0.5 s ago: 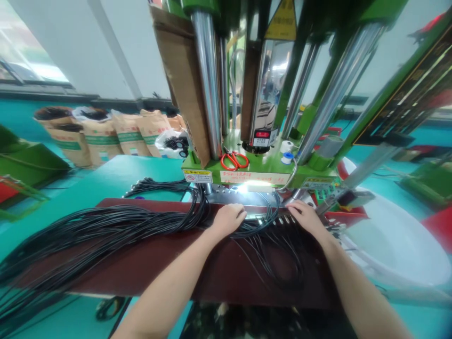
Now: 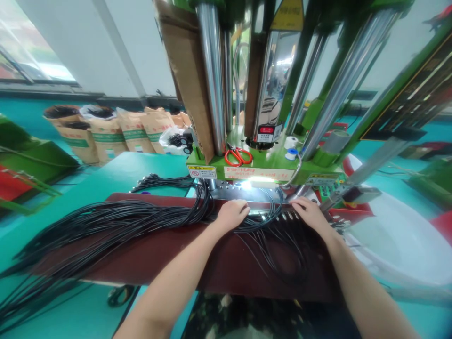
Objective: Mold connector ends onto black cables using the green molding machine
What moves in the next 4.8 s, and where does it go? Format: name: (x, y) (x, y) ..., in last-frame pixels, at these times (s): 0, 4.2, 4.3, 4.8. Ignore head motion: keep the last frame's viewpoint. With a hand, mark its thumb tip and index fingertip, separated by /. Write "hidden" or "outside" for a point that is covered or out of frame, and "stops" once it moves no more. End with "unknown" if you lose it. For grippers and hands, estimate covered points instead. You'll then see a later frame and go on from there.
black cable bundle with molded ends: (276, 204) (272, 200) (273, 206) (146, 200)
metal connector holder bar: hidden hidden (268, 178) (272, 186)
metal connector holder bar: (278, 211) (290, 203) stops
black cable bundle with metal tips: (277, 235) (286, 222) stops
left hand: (248, 208)/(246, 211) (275, 185)/(279, 187) (275, 193)/(278, 197) (148, 183)/(142, 191)
right hand: (294, 203)/(290, 204) (285, 162)/(280, 168) (288, 164)/(286, 170) (297, 181)/(296, 181)

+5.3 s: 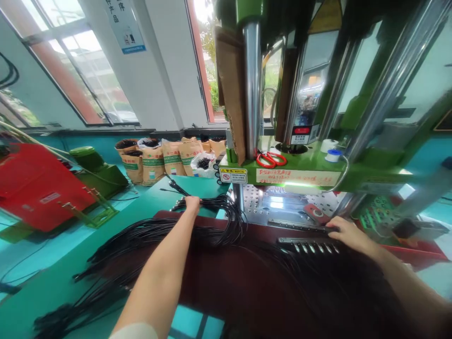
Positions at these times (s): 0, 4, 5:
black cable bundle with metal tips: (318, 261) (286, 207) (292, 208)
left hand: (196, 190)/(196, 191) (273, 200)/(273, 197) (280, 195)/(282, 195)
right hand: (330, 232)/(327, 229) (293, 196)/(293, 196) (298, 194)/(293, 191)

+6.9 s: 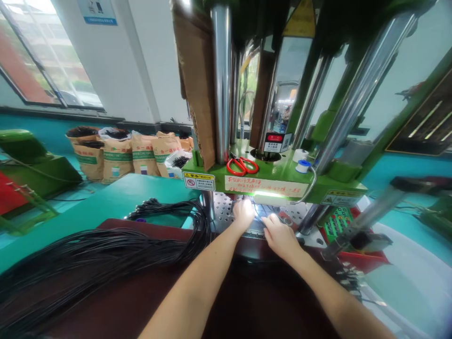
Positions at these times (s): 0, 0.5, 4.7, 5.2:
black cable bundle with metal tips: (260, 216) (259, 214) (283, 247) (283, 247)
right hand: (267, 227)/(263, 221) (268, 214)/(265, 207) outside/(350, 338) outside

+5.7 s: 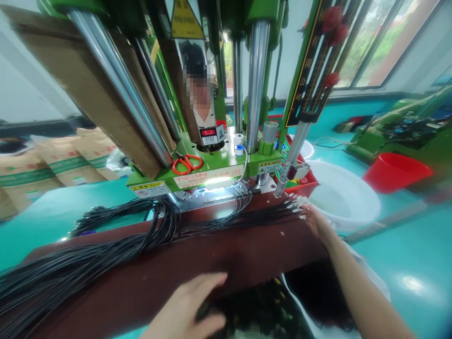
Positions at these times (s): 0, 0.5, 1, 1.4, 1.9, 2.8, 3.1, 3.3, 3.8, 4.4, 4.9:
black cable bundle with metal tips: (277, 212) (273, 219) (273, 211) (272, 210) (286, 227) (290, 209) (292, 208) (293, 210) (294, 210) (296, 216) (299, 219)
right hand: (307, 204)/(300, 205) (304, 184)/(300, 185) (333, 203)/(337, 194) (310, 229)/(303, 218) (292, 225)/(277, 213) (319, 214)/(319, 228) (311, 217)/(309, 210) (304, 209)/(303, 220) (313, 209)/(318, 220) (314, 209)/(308, 202) (317, 207)/(310, 202)

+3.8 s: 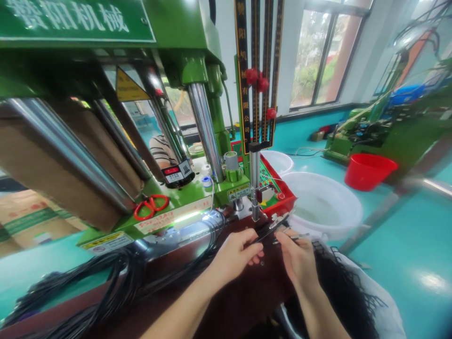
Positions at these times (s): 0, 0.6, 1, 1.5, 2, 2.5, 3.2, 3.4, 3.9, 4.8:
black cable bundle with metal tips: (267, 234) (269, 240) (273, 244) (285, 257) (311, 296) (260, 291) (261, 295) (261, 291) (236, 262) (255, 274)
left hand: (264, 245)/(259, 252) (267, 249)/(261, 256) (265, 238)/(265, 254) (262, 219)/(267, 228) (266, 232)/(271, 229) (265, 303)/(266, 318) (256, 270)/(263, 286) (256, 267)/(264, 284) (231, 251)/(235, 255) (259, 276)/(256, 285)
right hand: (278, 233)/(284, 244) (278, 233)/(272, 225) (280, 230)/(273, 225) (288, 246)/(281, 245) (302, 302)/(294, 299) (247, 287)/(237, 285) (236, 257)/(220, 253) (232, 258)/(216, 259) (234, 223)/(228, 220) (265, 259)/(260, 256)

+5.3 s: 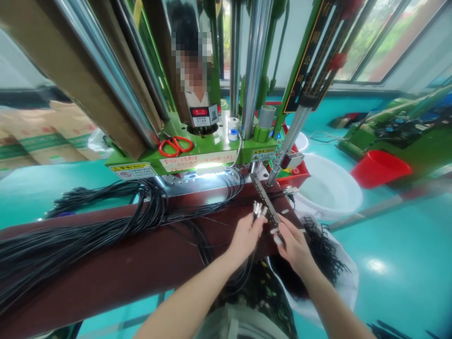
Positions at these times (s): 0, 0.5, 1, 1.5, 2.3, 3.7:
metal connector holder bar: (268, 204) (267, 205) (270, 205) (265, 208) (266, 210) (260, 214)
black cable bundle with metal tips: (256, 220) (258, 225) (236, 214) (231, 219) (248, 218) (243, 218)
left hand: (262, 216)/(265, 224) (268, 226)/(265, 231) (247, 208)/(250, 215) (242, 211)/(244, 220) (264, 216)/(260, 227) (258, 217)/(253, 227)

